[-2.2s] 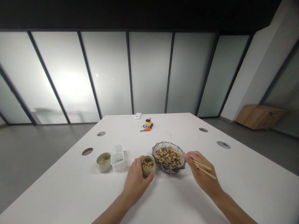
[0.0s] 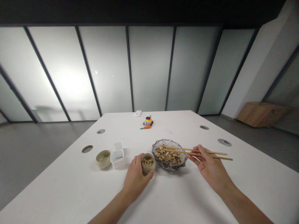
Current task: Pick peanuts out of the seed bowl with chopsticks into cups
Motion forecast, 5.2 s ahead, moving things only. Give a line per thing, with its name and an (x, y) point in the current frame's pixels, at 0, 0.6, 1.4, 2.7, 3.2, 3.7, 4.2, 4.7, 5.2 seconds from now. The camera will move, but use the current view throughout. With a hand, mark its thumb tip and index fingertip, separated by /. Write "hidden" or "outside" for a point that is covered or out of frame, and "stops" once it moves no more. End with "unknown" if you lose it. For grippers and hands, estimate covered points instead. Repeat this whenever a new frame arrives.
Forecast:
wooden chopsticks: (197, 153) (192, 162) (185, 164) (191, 159) (190, 162) (188, 159) (192, 160) (202, 160) (199, 158)
right hand: (198, 145)/(196, 149) (185, 156)/(182, 161) (179, 159)/(175, 163) (186, 155)/(181, 155) (185, 157)/(180, 158) (185, 156)/(179, 156) (188, 153)/(182, 157) (197, 151)/(192, 159) (192, 152)/(187, 154)

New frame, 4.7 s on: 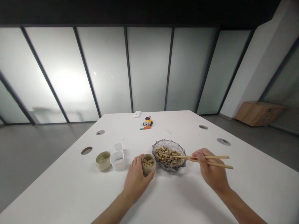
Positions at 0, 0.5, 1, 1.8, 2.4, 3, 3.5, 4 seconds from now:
wooden chopsticks: (202, 160) (199, 158) (197, 157) (201, 158) (200, 156) (200, 162) (178, 182) (185, 180)
green-beige ceramic cup: (149, 164) (149, 164) (148, 164) (148, 163) (148, 165) (148, 167) (163, 185) (168, 180)
left hand: (150, 172)/(145, 156) (150, 172)/(145, 156) (150, 172)/(145, 156) (149, 174)/(145, 158) (148, 174)/(144, 158) (148, 175)/(146, 157) (162, 195)/(165, 173) (161, 192)/(163, 167)
right hand: (197, 151)/(192, 159) (192, 152)/(187, 154) (190, 150)/(187, 156) (196, 150)/(194, 160) (196, 150)/(191, 154) (196, 158)/(190, 158) (156, 194)/(155, 168) (165, 185)/(162, 165)

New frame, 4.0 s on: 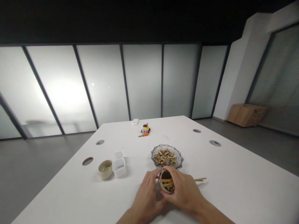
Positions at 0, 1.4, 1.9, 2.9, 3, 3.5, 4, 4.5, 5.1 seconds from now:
wooden chopsticks: (183, 182) (188, 156) (179, 160) (184, 154) (183, 154) (174, 161) (183, 157) (178, 160) (179, 159)
green-beige ceramic cup: (166, 182) (200, 158) stops
square white plastic cup: (119, 168) (121, 165) (144, 172) (148, 170) (148, 170) (147, 169) (149, 170) (151, 172) (151, 172)
left hand: (162, 197)/(162, 171) (124, 169)/(128, 169) (146, 175)/(144, 162) (149, 178)/(144, 163) (149, 177)/(144, 163) (148, 177)/(144, 162) (149, 178)/(147, 164) (152, 181)/(150, 167) (152, 182)/(150, 170)
right hand: (165, 189)/(161, 169) (185, 155)/(181, 155) (176, 156)/(176, 162) (185, 148)/(182, 152) (187, 147)/(185, 152) (180, 151)/(177, 158) (182, 151)/(180, 156) (175, 157)/(173, 159) (177, 154)/(175, 158)

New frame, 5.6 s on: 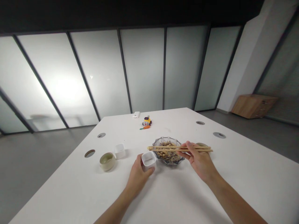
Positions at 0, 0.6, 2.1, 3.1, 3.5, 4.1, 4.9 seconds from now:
wooden chopsticks: (180, 149) (179, 151) (188, 146) (180, 152) (181, 152) (179, 153) (180, 150)
right hand: (188, 142)/(184, 147) (185, 142)/(185, 147) (192, 139)/(189, 144) (177, 151)/(174, 151) (178, 151)/(175, 152) (177, 152)/(174, 154) (187, 143)/(185, 148)

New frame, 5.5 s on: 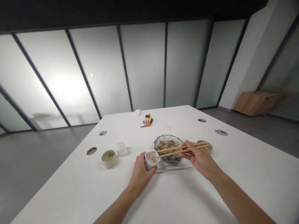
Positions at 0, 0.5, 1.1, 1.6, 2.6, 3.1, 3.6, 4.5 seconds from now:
wooden chopsticks: (181, 150) (189, 148) (185, 151) (181, 152) (182, 151) (184, 148) (179, 151) (187, 150)
right hand: (185, 140)/(184, 145) (184, 145)/(183, 149) (181, 149)/(178, 151) (177, 151)/(175, 153) (185, 144)/(180, 149) (195, 139)/(194, 143) (185, 140)/(183, 146) (181, 147)/(181, 152)

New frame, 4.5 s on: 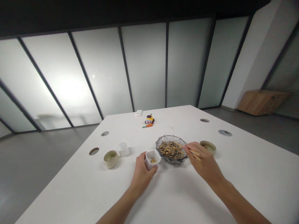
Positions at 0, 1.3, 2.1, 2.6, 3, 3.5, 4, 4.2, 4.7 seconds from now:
wooden chopsticks: (189, 151) (198, 146) (185, 153) (199, 145) (191, 150) (191, 149) (191, 149) (191, 149) (188, 150)
left hand: (154, 167)/(150, 156) (155, 168)/(152, 156) (155, 169)/(152, 156) (157, 166)/(153, 155) (156, 167)/(153, 156) (156, 170)/(153, 158) (155, 170)/(152, 160) (155, 173)/(151, 161) (155, 174)/(152, 161)
right hand: (184, 148)/(183, 152) (195, 137)/(193, 144) (186, 142)/(184, 152) (199, 136)/(195, 145) (188, 143)/(187, 150) (185, 144)/(186, 148) (187, 142)/(186, 147) (186, 143)/(185, 149) (185, 143)/(184, 149)

